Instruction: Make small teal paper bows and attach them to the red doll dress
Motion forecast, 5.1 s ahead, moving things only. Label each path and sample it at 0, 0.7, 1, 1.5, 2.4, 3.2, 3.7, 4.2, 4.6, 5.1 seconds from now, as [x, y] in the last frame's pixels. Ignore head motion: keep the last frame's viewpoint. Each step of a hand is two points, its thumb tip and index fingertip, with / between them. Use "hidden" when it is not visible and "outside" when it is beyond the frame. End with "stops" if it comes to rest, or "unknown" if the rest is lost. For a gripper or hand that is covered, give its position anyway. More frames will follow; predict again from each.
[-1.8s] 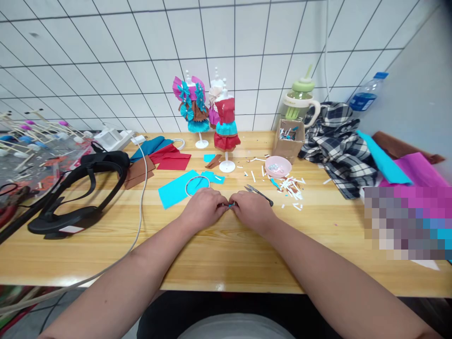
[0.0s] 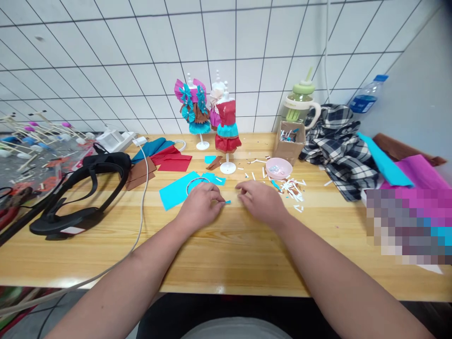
small teal paper piece: [228, 202] [226, 197] [226, 193] [229, 191] [228, 190] [226, 187] [231, 200] [234, 212] [231, 208] [229, 204]
left hand: [224, 202]/[224, 205] [221, 198]/[222, 201] [223, 195]/[222, 198] [228, 193]/[226, 196] [228, 193]/[226, 194] [224, 189]/[224, 189] [222, 201]/[229, 199] [228, 211]/[235, 212] [227, 208]/[229, 210] [224, 204]/[225, 207]
right hand: [242, 193]/[237, 188] [249, 195]/[249, 197] [235, 196]/[235, 197] [227, 194]/[227, 197] [227, 194]/[228, 195] [229, 194]/[226, 196] [230, 200]/[230, 200] [235, 208]/[232, 209] [233, 207]/[234, 209] [228, 209]/[227, 191]

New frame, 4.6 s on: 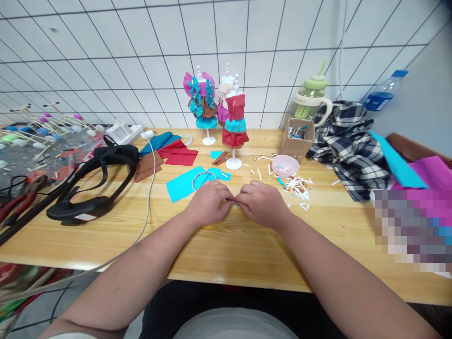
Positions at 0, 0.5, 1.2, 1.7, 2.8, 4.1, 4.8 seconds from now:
small teal paper piece: [236, 203] [234, 198] [233, 199] [233, 198] [234, 195] [231, 190] [228, 185]
small black scissors: [277, 200] [277, 200] [277, 200] [277, 200] hidden hidden [254, 183]
left hand: [232, 203]/[234, 204] [229, 199]/[230, 202] [235, 199]/[231, 202] [237, 199]/[233, 202] [232, 196]/[232, 197] [231, 192]/[230, 193] [230, 186]/[227, 188]
right hand: [239, 201]/[239, 204] [233, 203]/[233, 186] [234, 202]/[236, 197] [233, 200]/[234, 196] [234, 196]/[234, 195] [255, 185]/[258, 188] [256, 190]/[253, 187]

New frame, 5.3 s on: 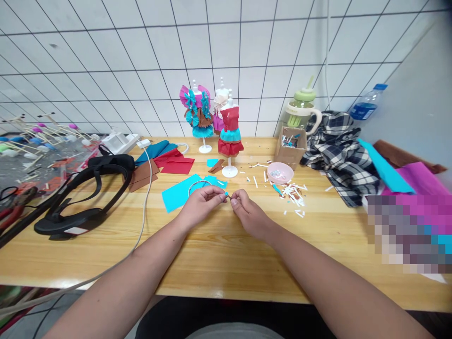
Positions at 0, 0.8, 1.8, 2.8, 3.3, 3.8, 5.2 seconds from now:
small teal paper piece: [227, 194] [229, 196] [229, 197] [233, 193] [229, 196] [230, 203] [226, 194]
small black scissors: [232, 198] [232, 198] [233, 198] [243, 201] [250, 194] [249, 192] [230, 199]
left hand: [228, 195]/[226, 197] [229, 198]/[228, 198] [230, 198]/[228, 199] [228, 194]/[233, 203] [231, 202]/[231, 203] [228, 207]/[229, 209] [226, 195]/[224, 197]
right hand: [233, 200]/[233, 203] [232, 201]/[233, 202] [234, 200]/[235, 203] [238, 201]/[240, 205] [233, 202]/[234, 193] [235, 200]/[237, 200] [233, 200]/[233, 209]

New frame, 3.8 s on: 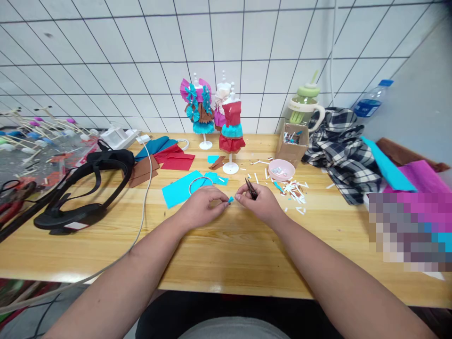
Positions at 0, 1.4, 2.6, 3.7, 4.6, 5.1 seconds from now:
small teal paper piece: [231, 200] [227, 190] [229, 193] [234, 200] stops
small black scissors: [251, 188] [231, 195] [232, 195] hidden hidden hidden
left hand: [228, 203]/[230, 205] [227, 192]/[225, 193] [231, 195]/[229, 196] [234, 202]/[231, 201] stops
right hand: [235, 197]/[238, 197] [234, 197]/[234, 206] [235, 194]/[234, 204] [236, 200]/[234, 199] [233, 198]/[233, 194] [233, 198]/[230, 193]

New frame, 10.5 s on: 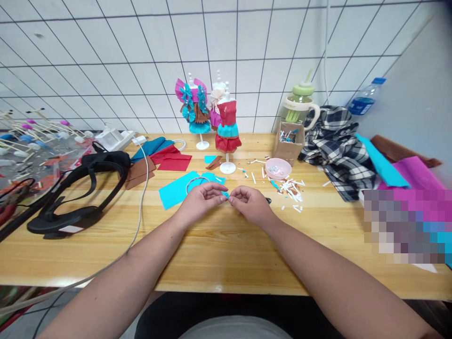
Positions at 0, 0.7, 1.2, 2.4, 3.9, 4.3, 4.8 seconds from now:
left hand: [229, 199]/[227, 191] [228, 197]/[225, 182] [229, 204]/[228, 185] [228, 204]/[228, 206] [232, 200]/[228, 197] [230, 196]/[225, 193] [230, 197]/[225, 193]

